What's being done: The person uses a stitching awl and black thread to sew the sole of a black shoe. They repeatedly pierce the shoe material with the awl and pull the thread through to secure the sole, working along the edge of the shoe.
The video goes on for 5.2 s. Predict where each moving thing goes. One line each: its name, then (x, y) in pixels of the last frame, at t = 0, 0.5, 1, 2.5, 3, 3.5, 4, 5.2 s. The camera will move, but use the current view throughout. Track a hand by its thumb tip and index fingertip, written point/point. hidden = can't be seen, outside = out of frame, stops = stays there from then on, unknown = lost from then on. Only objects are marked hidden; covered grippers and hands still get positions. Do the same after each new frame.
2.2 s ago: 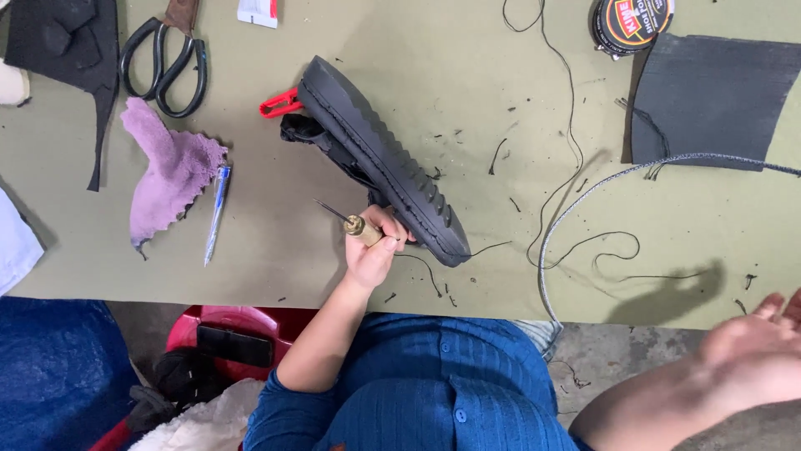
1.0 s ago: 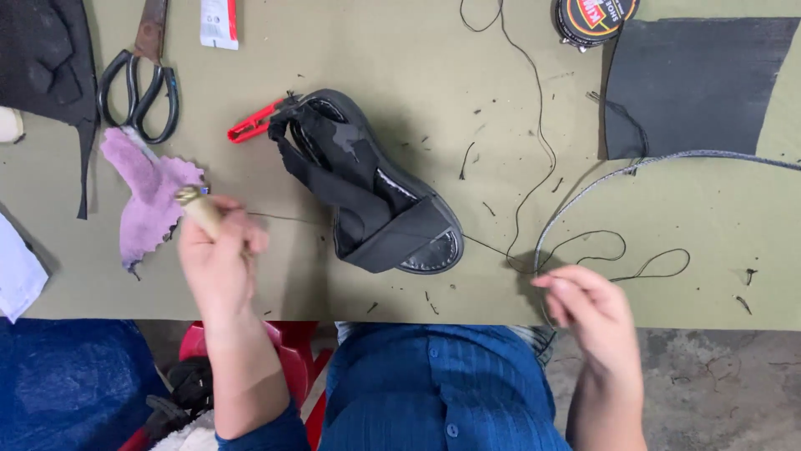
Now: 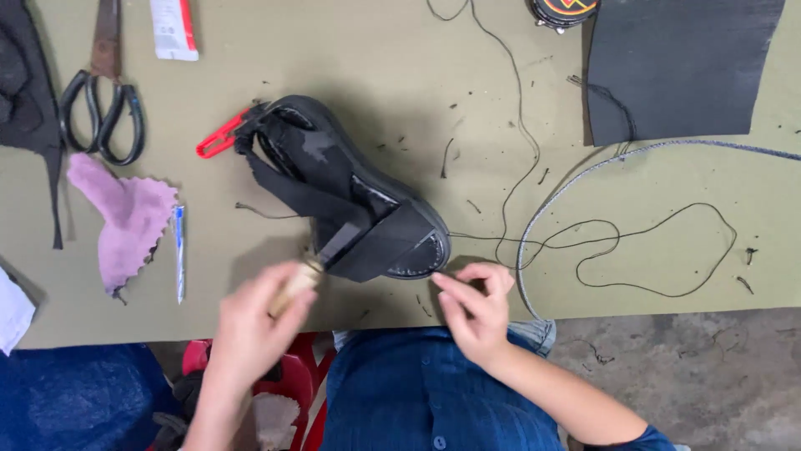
black sandal: (344, 190) (353, 196) (340, 196) (336, 199) (335, 194) (354, 219) (352, 205) (346, 206)
wooden-handled stitching awl: (307, 276) (318, 164) (370, 280) (386, 264) (355, 257) (415, 150) (409, 144) (403, 156)
left hand: (309, 297)/(303, 271) (326, 174)/(301, 168) (372, 299)/(357, 274) (386, 279)/(368, 253) (342, 270)/(351, 263) (429, 154)/(382, 161) (413, 143)/(388, 154) (410, 159)/(379, 168)
right hand: (447, 290)/(437, 277) (439, 270)/(426, 258) (437, 260)/(426, 252) (433, 260)/(424, 249) (433, 257)/(421, 250) (445, 273)/(436, 267) (509, 183)/(498, 178) (486, 194)/(474, 196)

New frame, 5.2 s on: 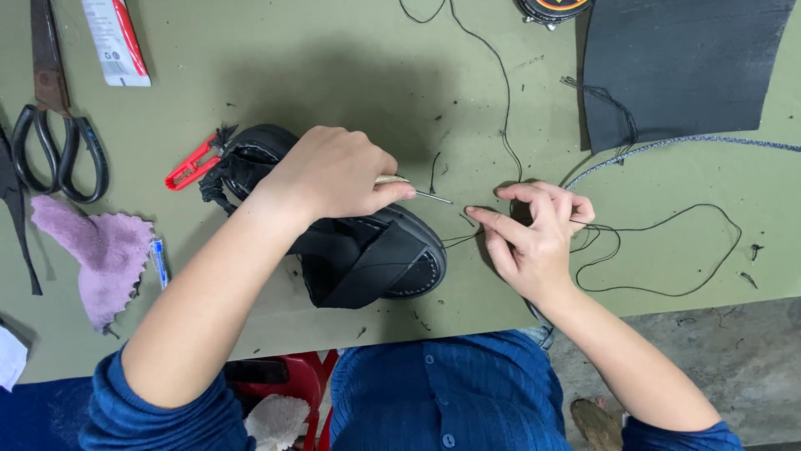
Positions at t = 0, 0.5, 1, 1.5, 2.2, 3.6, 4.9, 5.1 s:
black sandal: (338, 231) (336, 231) (337, 242) (342, 226) (353, 219) (351, 212) (354, 215) (344, 225)
wooden-handled stitching awl: (394, 183) (393, 182) (382, 172) (379, 314) (389, 302) (407, 291) (422, 271) (413, 289)
left hand: (402, 188)/(369, 196) (401, 188)/(376, 193) (389, 183)/(356, 178) (384, 330)/(360, 323) (389, 316)/(374, 299) (416, 299)/(389, 297) (425, 283)/(402, 287) (415, 302)/(389, 307)
right hand: (487, 216)/(474, 218) (463, 220)/(456, 215) (502, 217)/(492, 204) (455, 290)/(440, 288) (459, 285)/(444, 279) (463, 297)/(452, 268) (462, 309)/(454, 275) (560, 318)/(539, 282)

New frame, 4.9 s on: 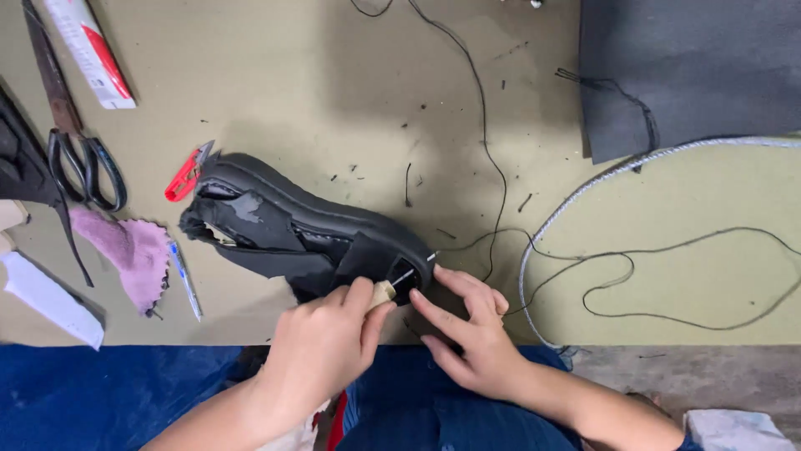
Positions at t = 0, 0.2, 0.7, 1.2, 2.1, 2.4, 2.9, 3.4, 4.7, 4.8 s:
black sandal: (308, 233) (293, 247) (235, 303) (251, 288) (270, 274) (266, 280) (261, 281) (262, 280) (260, 299) (263, 295)
wooden-handled stitching awl: (382, 292) (367, 312) (290, 375) (322, 360) (347, 342) (346, 339) (344, 343) (348, 333) (338, 343) (343, 332)
black sewing thread: (619, 253) (619, 253) (619, 253) (518, 232) (581, 275) (579, 291) (575, 305) (564, 310) (569, 326) (566, 330)
left hand: (384, 304)/(358, 309) (369, 326)/(341, 330) (288, 395)/(285, 373) (326, 374)/(317, 353) (350, 357)/(342, 335) (352, 355)/(342, 332) (349, 358)/(340, 336) (350, 352)/(351, 330) (344, 361)/(359, 359) (347, 348)/(364, 352)
right hand: (428, 332)/(415, 299) (510, 371)/(488, 327) (518, 409)/(496, 343) (451, 312)/(449, 310) (398, 290)/(400, 281) (390, 318)/(393, 306) (381, 326)/(391, 315) (389, 311)/(383, 309) (381, 282)/(386, 257) (378, 281)/(383, 255)

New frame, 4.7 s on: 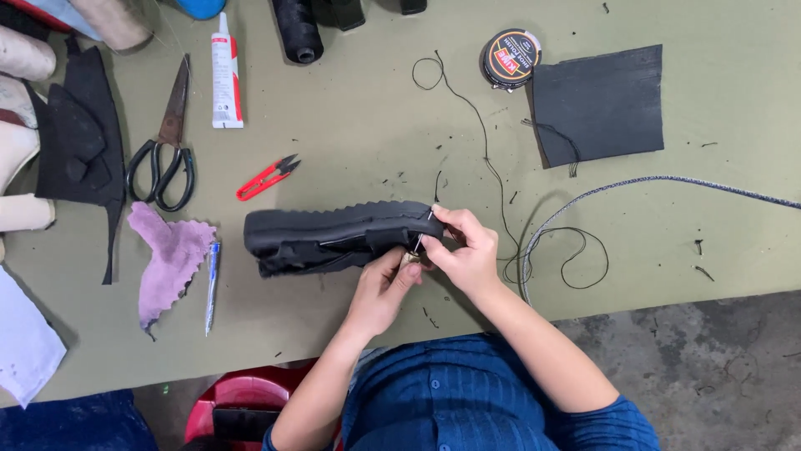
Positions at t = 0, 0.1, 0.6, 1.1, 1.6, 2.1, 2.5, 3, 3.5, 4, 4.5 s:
black sandal: (344, 236) (345, 236) (334, 235) (333, 232) (334, 234) (333, 233) (332, 231) (329, 240) (339, 214) stops
wooden-handled stitching awl: (411, 258) (411, 258) (403, 264) (396, 270) (397, 270) (406, 273) (406, 274) (401, 278) (395, 283) (386, 280) (381, 282)
black sewing thread: (563, 244) (562, 244) (560, 242) (557, 242) (555, 240) (562, 238) (561, 236) (554, 234) (546, 236) stops
left hand: (419, 264)/(421, 280) (416, 263)/(421, 282) (415, 271)/(399, 282) (396, 265)/(405, 283) (407, 274)/(397, 292) (420, 275)/(406, 286) (421, 276)/(408, 288) (410, 282)/(404, 296) (406, 289)/(387, 304) (398, 287)/(388, 295) (394, 289)/(379, 292)

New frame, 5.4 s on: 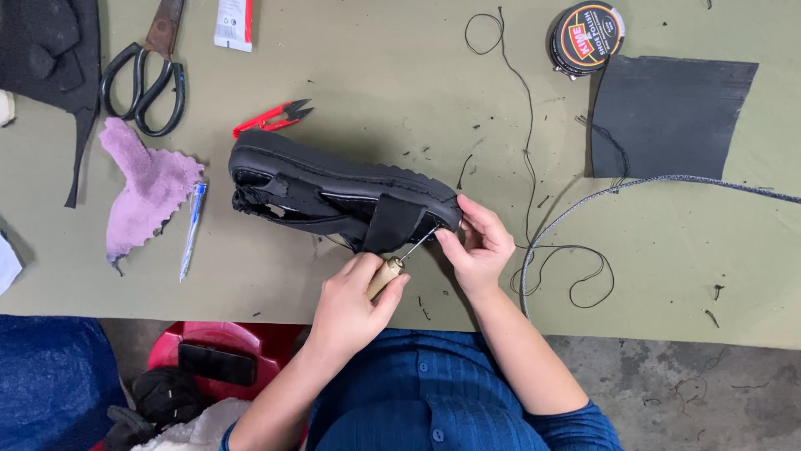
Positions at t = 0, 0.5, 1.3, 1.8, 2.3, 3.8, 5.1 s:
black sandal: (342, 190) (341, 190) (343, 190) (335, 222) (328, 215) (327, 216) (320, 232)
wooden-handled stitching awl: (390, 269) (386, 270) (223, 347) (360, 178) (368, 180) (360, 193) (358, 209)
black sewing thread: (571, 258) (571, 259) (576, 260) (575, 265) (544, 250) (551, 275) (556, 251)
left hand: (403, 280)/(386, 277) (401, 281)/(383, 281) (258, 358)/(270, 359) (369, 186)/(372, 173) (362, 183)/(364, 171) (347, 190)/(341, 200) (341, 207)/(336, 218)
right hand: (438, 230)/(464, 200) (437, 231)/(463, 200) (437, 229)/(461, 200) (418, 250)/(463, 196) (506, 255)/(494, 268) (745, 335)/(722, 344) (617, 283)/(637, 278)

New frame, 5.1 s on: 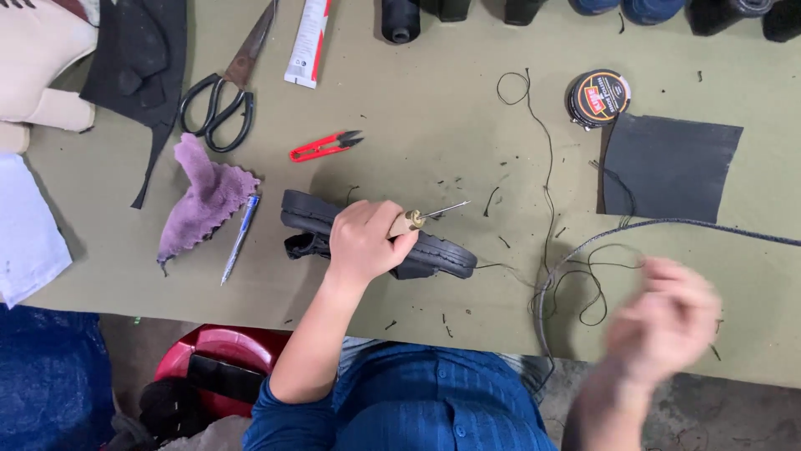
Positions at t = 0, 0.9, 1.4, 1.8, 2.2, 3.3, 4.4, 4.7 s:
black sandal: (376, 238) (382, 237) (385, 234) (389, 238) stops
wooden-handled stitching awl: (411, 220) (410, 228) (410, 222) (405, 235) (404, 237) (403, 236) (404, 233) (405, 230)
black sewing thread: (578, 272) (591, 273) (591, 274) (593, 269) (595, 267) (594, 268) (599, 263) (606, 260)
left hand: (395, 218)/(391, 227) (408, 223)/(402, 227) (414, 218)/(403, 223) (415, 225)/(407, 228) (415, 226)/(405, 232) (417, 224)/(408, 228) (414, 224)/(409, 227) (412, 221)/(411, 226)
right hand: (637, 298)/(656, 292) (488, 287)/(487, 287) (480, 278)/(474, 275) (477, 284)/(467, 286) (479, 283)/(467, 284) (476, 278)/(478, 275) (494, 227)/(490, 225) (521, 263)/(524, 266)

